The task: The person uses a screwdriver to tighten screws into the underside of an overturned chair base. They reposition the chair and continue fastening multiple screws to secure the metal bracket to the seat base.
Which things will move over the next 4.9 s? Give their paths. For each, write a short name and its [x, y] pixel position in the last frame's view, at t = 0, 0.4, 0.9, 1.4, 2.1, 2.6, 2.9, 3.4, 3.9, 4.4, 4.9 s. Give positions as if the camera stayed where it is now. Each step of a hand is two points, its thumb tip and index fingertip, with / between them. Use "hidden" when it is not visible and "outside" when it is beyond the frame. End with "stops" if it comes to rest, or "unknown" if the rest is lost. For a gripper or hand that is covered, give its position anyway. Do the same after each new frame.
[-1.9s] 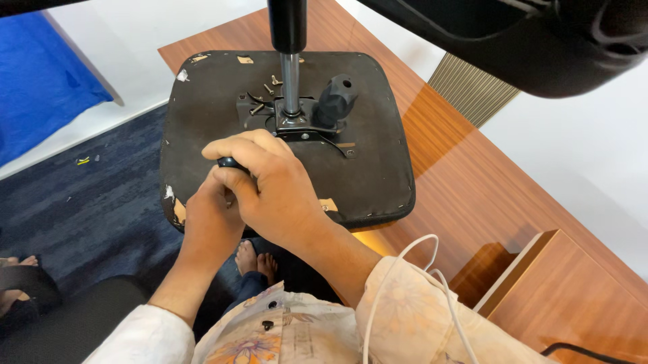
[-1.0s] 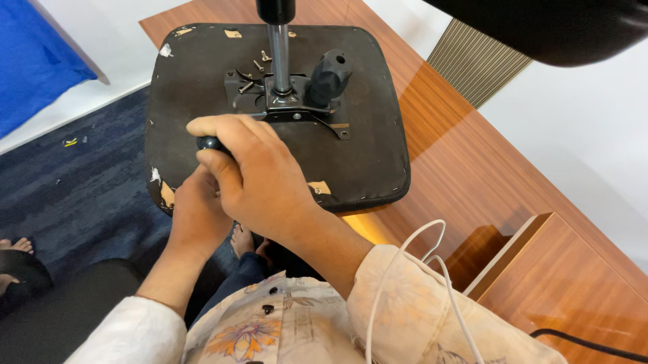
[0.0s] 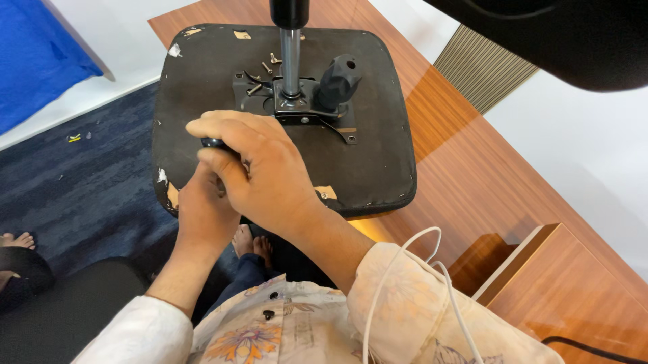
black-handled screwdriver: [216, 150] [218, 151] [221, 155] [228, 154] [224, 156] [227, 147] [234, 162] [251, 164] [281, 143] [305, 154] [325, 179]
left hand: [247, 176]/[235, 165] [244, 180]/[238, 166] [249, 183]/[241, 167] [252, 180]/[244, 165] [250, 178]/[236, 167] [242, 180]/[238, 168] [249, 181]/[239, 165] [261, 205]/[255, 182] [263, 216]/[263, 178] [260, 199]/[260, 182] [249, 191]/[244, 190]
right hand: [207, 155]/[198, 132] [215, 157]/[197, 136] [211, 160]/[197, 142] [214, 159]/[206, 137] [222, 146]/[206, 134] [229, 147]/[213, 132] [202, 170]/[207, 152] [234, 164]/[238, 152] [272, 151]/[275, 127] [314, 144]/[335, 119] [368, 162]/[377, 168]

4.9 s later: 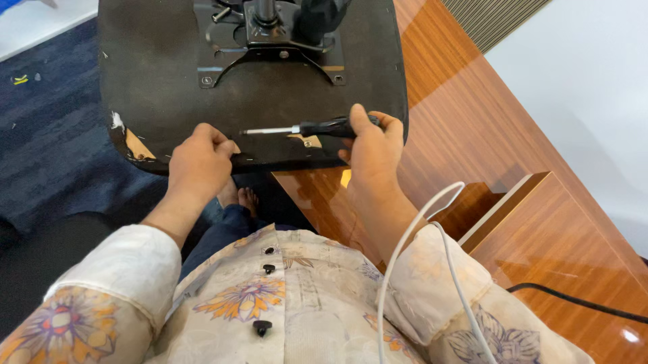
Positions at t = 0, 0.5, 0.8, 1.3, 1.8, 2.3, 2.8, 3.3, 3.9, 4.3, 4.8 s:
black-handled screwdriver: [312, 128] [342, 120] [344, 119] [344, 114] [352, 114] [348, 113] [343, 107] [340, 101] [321, 90] hidden hidden
silver screw: hidden [238, 141] [247, 110] [260, 108] [266, 76] stops
left hand: [229, 144]/[223, 144] [236, 137]/[233, 127] [240, 109]/[235, 98] [247, 107]/[239, 95] [243, 121]/[238, 105] [298, 164]/[303, 129] [296, 166]/[307, 133] [296, 167]/[306, 132] [298, 169]/[305, 142] [298, 173]/[303, 143] [298, 175]/[296, 162]
right hand: [358, 108]/[367, 115] [391, 110]/[394, 119] [393, 111]/[395, 119] [397, 105]/[398, 114] [402, 100]/[406, 107] [354, 92]/[375, 73] [332, 100]/[349, 70] [327, 103]/[342, 65] [296, 97]/[324, 85] [302, 118]/[310, 100] [290, 128]/[310, 119]

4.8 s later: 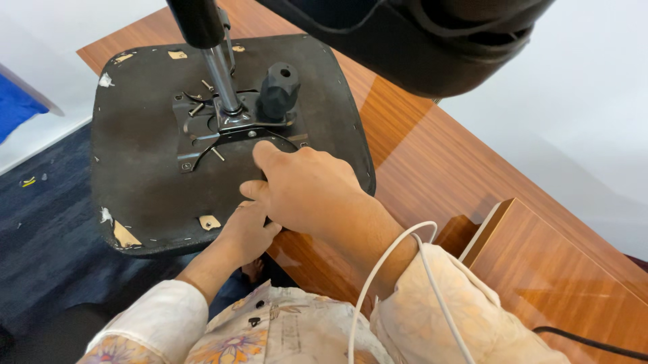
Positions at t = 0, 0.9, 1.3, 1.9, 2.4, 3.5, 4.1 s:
left hand: [278, 224]/[276, 211] [277, 228]/[280, 203] [283, 224]/[284, 198] [288, 194]/[283, 178] [293, 193]/[286, 179] [288, 195]/[287, 182] [294, 196]/[288, 179]
right hand: [250, 190]/[271, 178] [247, 172]/[283, 165] [273, 210]/[270, 190] [277, 199]/[270, 186] [280, 194]/[271, 185] [275, 192]/[268, 187] [282, 192]/[272, 182]

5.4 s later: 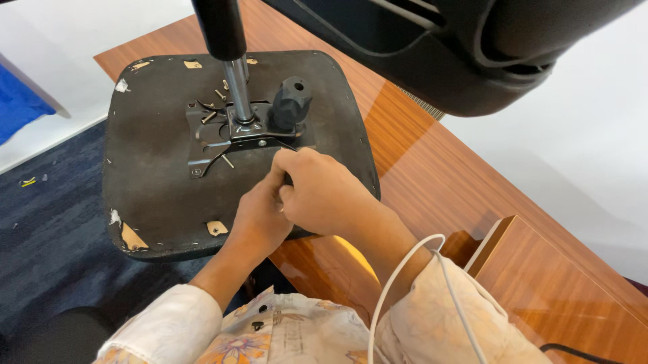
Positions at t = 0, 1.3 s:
left hand: [295, 201]/[294, 175] [299, 202]/[292, 191]

